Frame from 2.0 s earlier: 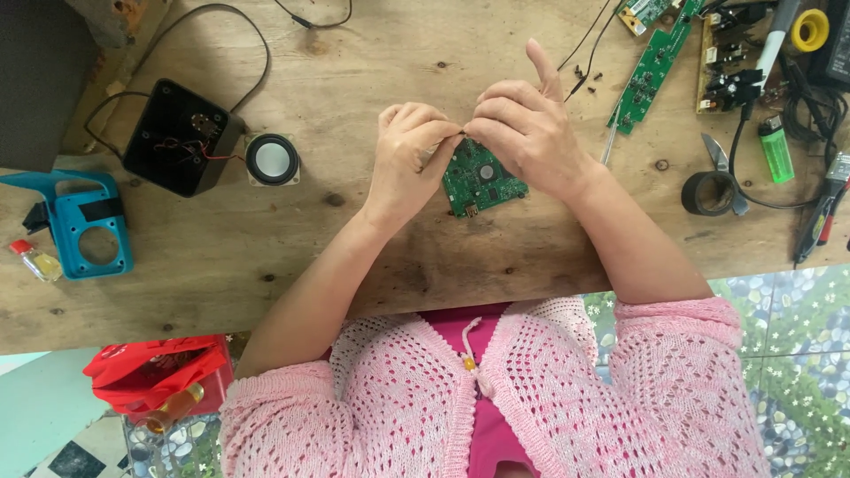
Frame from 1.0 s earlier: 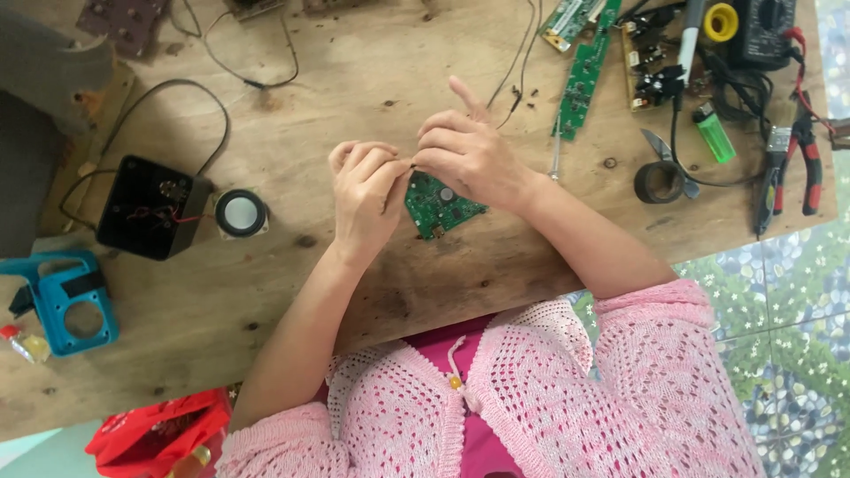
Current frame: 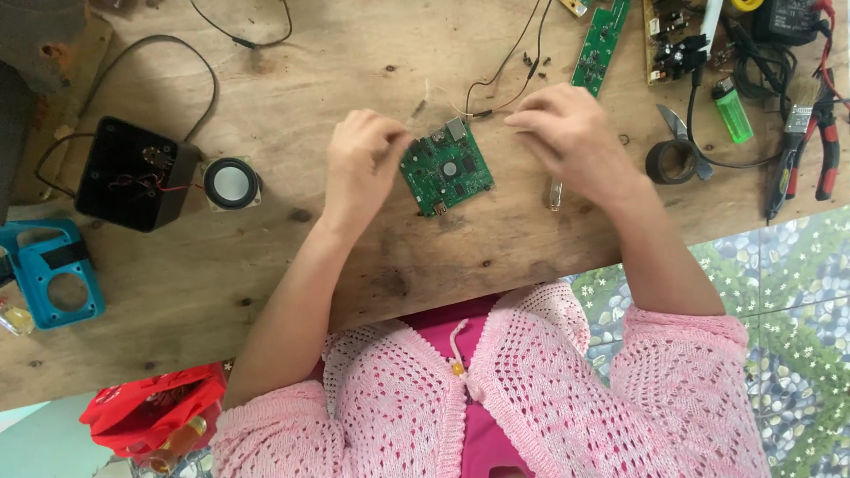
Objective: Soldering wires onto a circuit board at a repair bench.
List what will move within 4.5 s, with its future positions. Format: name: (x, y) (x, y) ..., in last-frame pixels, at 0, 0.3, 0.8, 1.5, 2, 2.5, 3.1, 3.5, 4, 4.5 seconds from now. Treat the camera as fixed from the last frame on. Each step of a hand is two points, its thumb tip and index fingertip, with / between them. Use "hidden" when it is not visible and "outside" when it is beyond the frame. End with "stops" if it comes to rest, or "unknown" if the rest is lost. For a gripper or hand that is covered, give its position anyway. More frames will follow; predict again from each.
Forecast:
square green circuit board: (446, 169) (446, 169) (446, 169) (446, 169) (446, 169) (446, 169) (437, 168) (430, 167) stops
thin white and black wire: (421, 105) (387, 99) (363, 101) (360, 92) stops
clear-handled tester screwdriver: (555, 190) (555, 190) (555, 190) (555, 190) (555, 190) (561, 153) (534, 145) (301, 143) (279, 122) (293, 146)
left hand: (409, 138)/(408, 135) (381, 118)/(389, 117) (365, 108)/(361, 104) (364, 95)/(374, 100) (363, 91)/(373, 90) (417, 180)/(401, 107) (428, 227)/(408, 126) (424, 221)/(404, 126) stops
right hand: (515, 130)/(511, 117) (511, 92)/(510, 93) (503, 22)/(487, 36) (558, 92)/(553, 91) (602, 178)/(571, 166) (565, 186)/(552, 182) (634, 144)/(703, 124) (487, 143)/(508, 117) (475, 152)/(490, 141) (477, 155)/(495, 144)

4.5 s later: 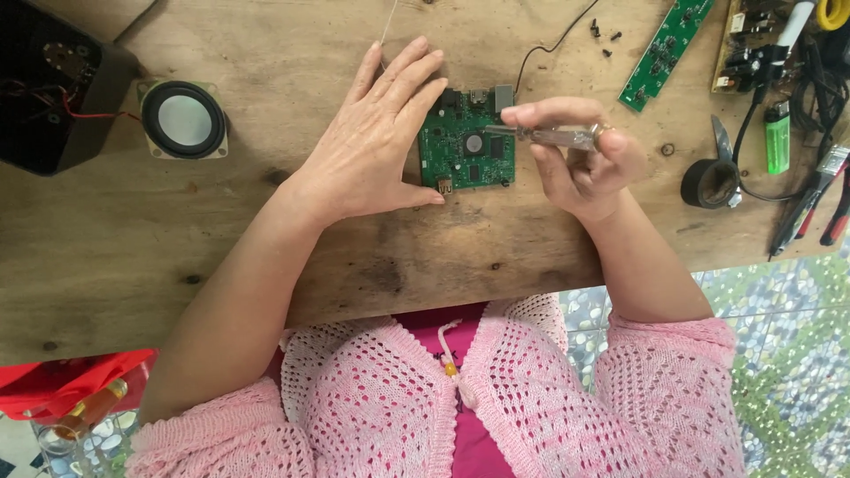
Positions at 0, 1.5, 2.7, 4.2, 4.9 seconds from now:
clear-handled tester screwdriver: (545, 134) (553, 135) (530, 170) (515, 167) (501, 154)
right hand: (545, 142)/(606, 138) (549, 143)/(613, 149) (521, 171)/(574, 182) (519, 172)/(553, 170) (524, 157)/(538, 122)

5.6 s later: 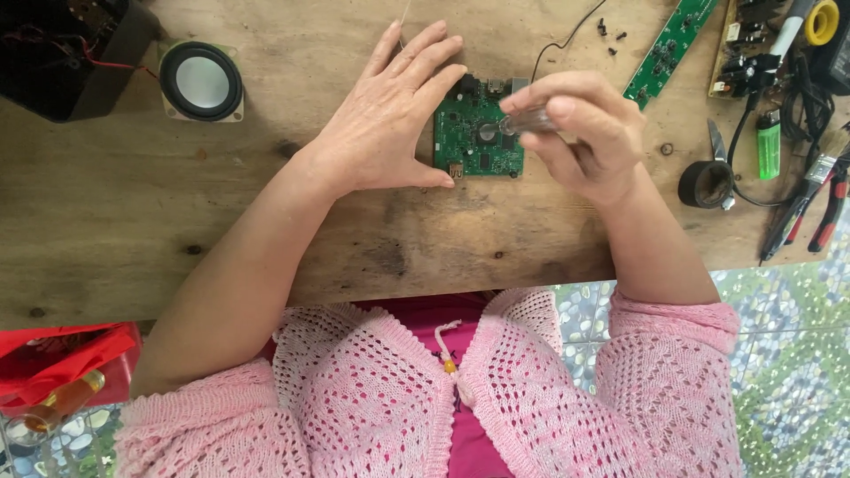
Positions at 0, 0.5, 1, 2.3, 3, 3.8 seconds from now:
clear-handled tester screwdriver: (525, 122) (530, 112) (536, 106) (516, 131) (519, 132) (525, 122)
right hand: (532, 136)/(556, 105) (528, 123)/(574, 90) (528, 115)/(580, 84) (537, 139)/(553, 118) (536, 139)/(551, 126) (546, 126)/(567, 114)

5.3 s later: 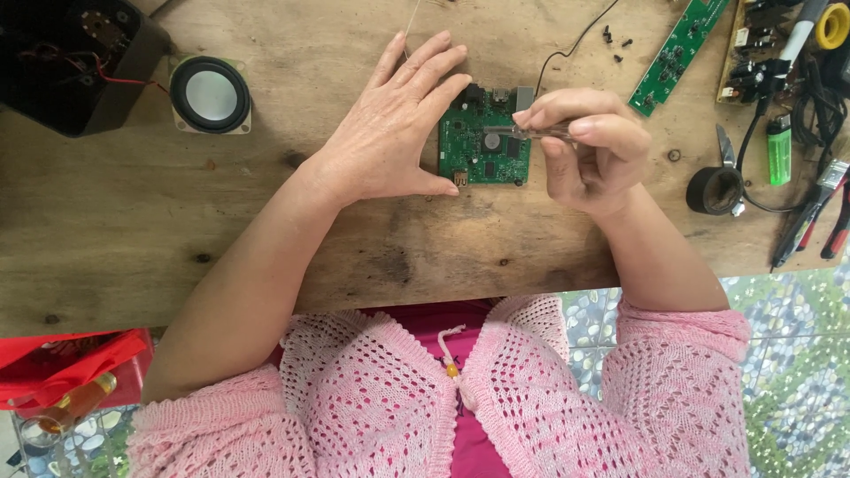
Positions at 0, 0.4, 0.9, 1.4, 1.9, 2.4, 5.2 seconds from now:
clear-handled tester screwdriver: (531, 131) (535, 129) (549, 129) (556, 120) (577, 103) (653, 139) (646, 190)
yellow solder spool: (833, 28) (833, 28) (833, 28) (833, 28) (833, 28) hidden outside
left hand: (457, 193)/(466, 79) (456, 195)/(466, 81) (456, 193)/(466, 80) (456, 193)/(467, 81) (460, 196)/(471, 72) (462, 138)/(469, 91) (472, 99)/(487, 76)
right hand: (555, 138)/(582, 131) (529, 139)/(568, 124) (546, 133)/(593, 128) (550, 125)/(600, 119) (565, 104)/(617, 92) (647, 111)/(709, 104) outside

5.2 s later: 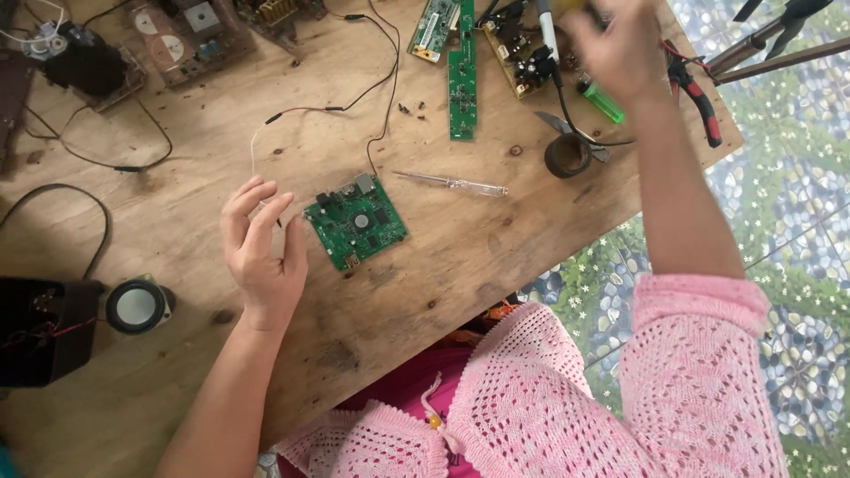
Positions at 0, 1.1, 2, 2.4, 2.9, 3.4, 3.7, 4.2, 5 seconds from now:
yellow solder spool: (571, 8) (349, 273) (319, 266) (307, 268) (295, 272) (284, 268) (278, 266) (245, 271) (258, 274)
left hand: (298, 212)/(292, 195) (340, 267)/(342, 236) (317, 255)/(322, 234) (306, 256)/(317, 238) (308, 252)/(314, 234) (292, 245)/(306, 237) (296, 243)/(301, 241) (273, 237)/(275, 246) (284, 239)/(286, 247)
right hand: (558, 35)/(547, 29) (339, 259)/(321, 246) (355, 211)/(352, 224) (347, 225)/(346, 239) (339, 232)/(338, 238) (340, 230)/(347, 234) (339, 224)/(345, 229) (311, 212)/(329, 213) (340, 218)/(355, 223)

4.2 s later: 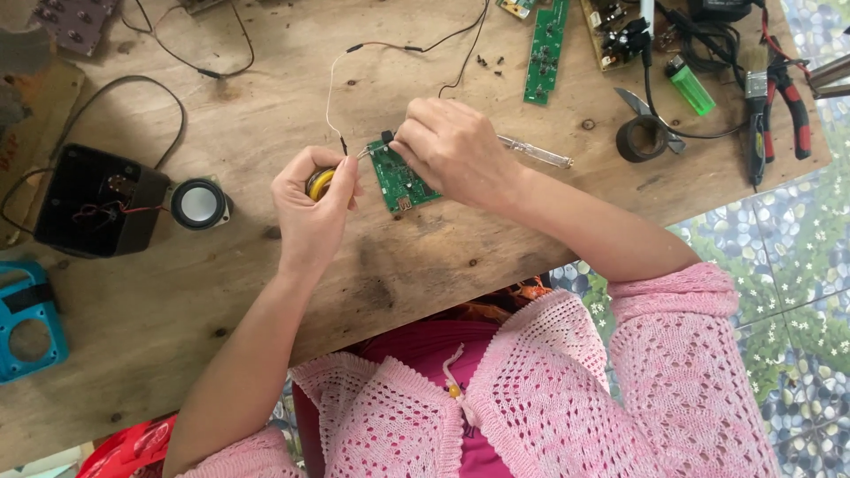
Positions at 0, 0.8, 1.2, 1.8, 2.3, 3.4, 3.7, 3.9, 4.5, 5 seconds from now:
yellow solder spool: (323, 185) (334, 190) (317, 182) (309, 177) (315, 176) (325, 166) stops
grey and white soldering iron: (647, 11) hidden hidden hidden (723, 24) (484, 191) (491, 177) (489, 179) (495, 180) (504, 184)
left hand: (354, 157)/(355, 167) (365, 160)/(365, 169) (345, 155)/(346, 175) (336, 151)/(338, 172) (338, 151)/(337, 174) (344, 146)/(341, 166) stops
right hand: (394, 141)/(409, 146) (417, 155)/(430, 163) outside/(632, 8) outside outside (517, 216)/(499, 204) (519, 197)/(514, 183) (518, 198)/(520, 180) (531, 204)/(536, 182) (552, 215)/(538, 207)

